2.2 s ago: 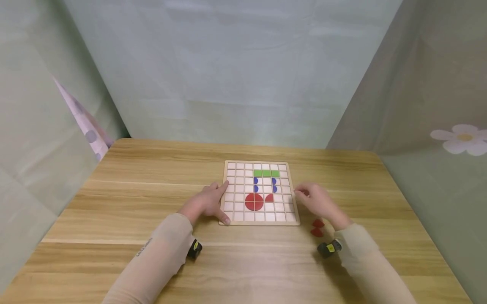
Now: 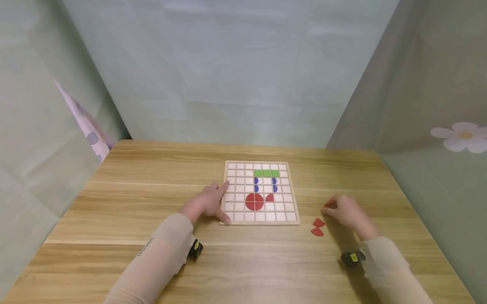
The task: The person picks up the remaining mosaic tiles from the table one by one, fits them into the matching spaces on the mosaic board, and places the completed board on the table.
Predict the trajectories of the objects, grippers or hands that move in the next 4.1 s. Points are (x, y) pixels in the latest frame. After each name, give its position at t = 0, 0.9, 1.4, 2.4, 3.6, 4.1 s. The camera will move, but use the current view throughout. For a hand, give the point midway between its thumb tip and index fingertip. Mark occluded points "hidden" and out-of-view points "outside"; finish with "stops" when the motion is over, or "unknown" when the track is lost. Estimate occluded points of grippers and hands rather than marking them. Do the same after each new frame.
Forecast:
red quarter-circle tile: (326, 205) (320, 204) (317, 200) (301, 194) (289, 193) (286, 194)
right hand: (317, 210) (313, 206) (309, 202) (293, 195) (281, 194) (278, 194)

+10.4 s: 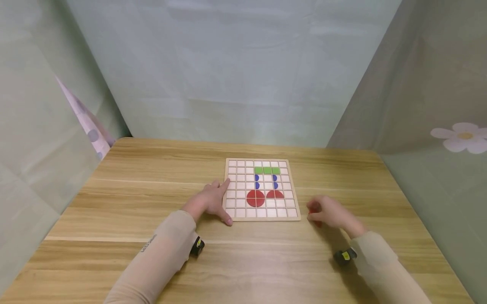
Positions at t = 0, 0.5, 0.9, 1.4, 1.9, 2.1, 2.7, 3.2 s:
red quarter-circle tile: (312, 209) (306, 204) (304, 205) (303, 203) (298, 201) (295, 200) (288, 198) (284, 197)
right hand: (300, 214) (297, 208) (297, 207) (295, 206) (290, 202) (288, 202) (281, 199) (276, 199)

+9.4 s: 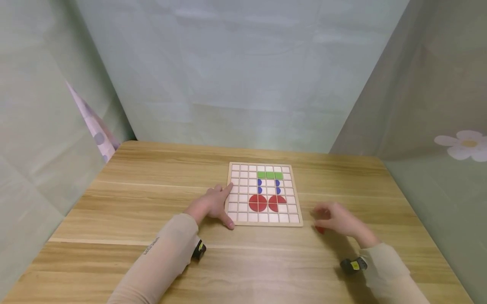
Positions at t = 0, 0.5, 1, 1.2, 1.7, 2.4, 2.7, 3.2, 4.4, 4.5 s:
red quarter-circle tile: (320, 230) (318, 226) (318, 222) (317, 222) (315, 218) (309, 208) (308, 206) (307, 204) (300, 206) (299, 206)
right hand: (306, 218) (309, 226) (309, 226) (310, 227) (308, 222) (300, 211) (299, 209) (295, 206) (292, 206) (291, 206)

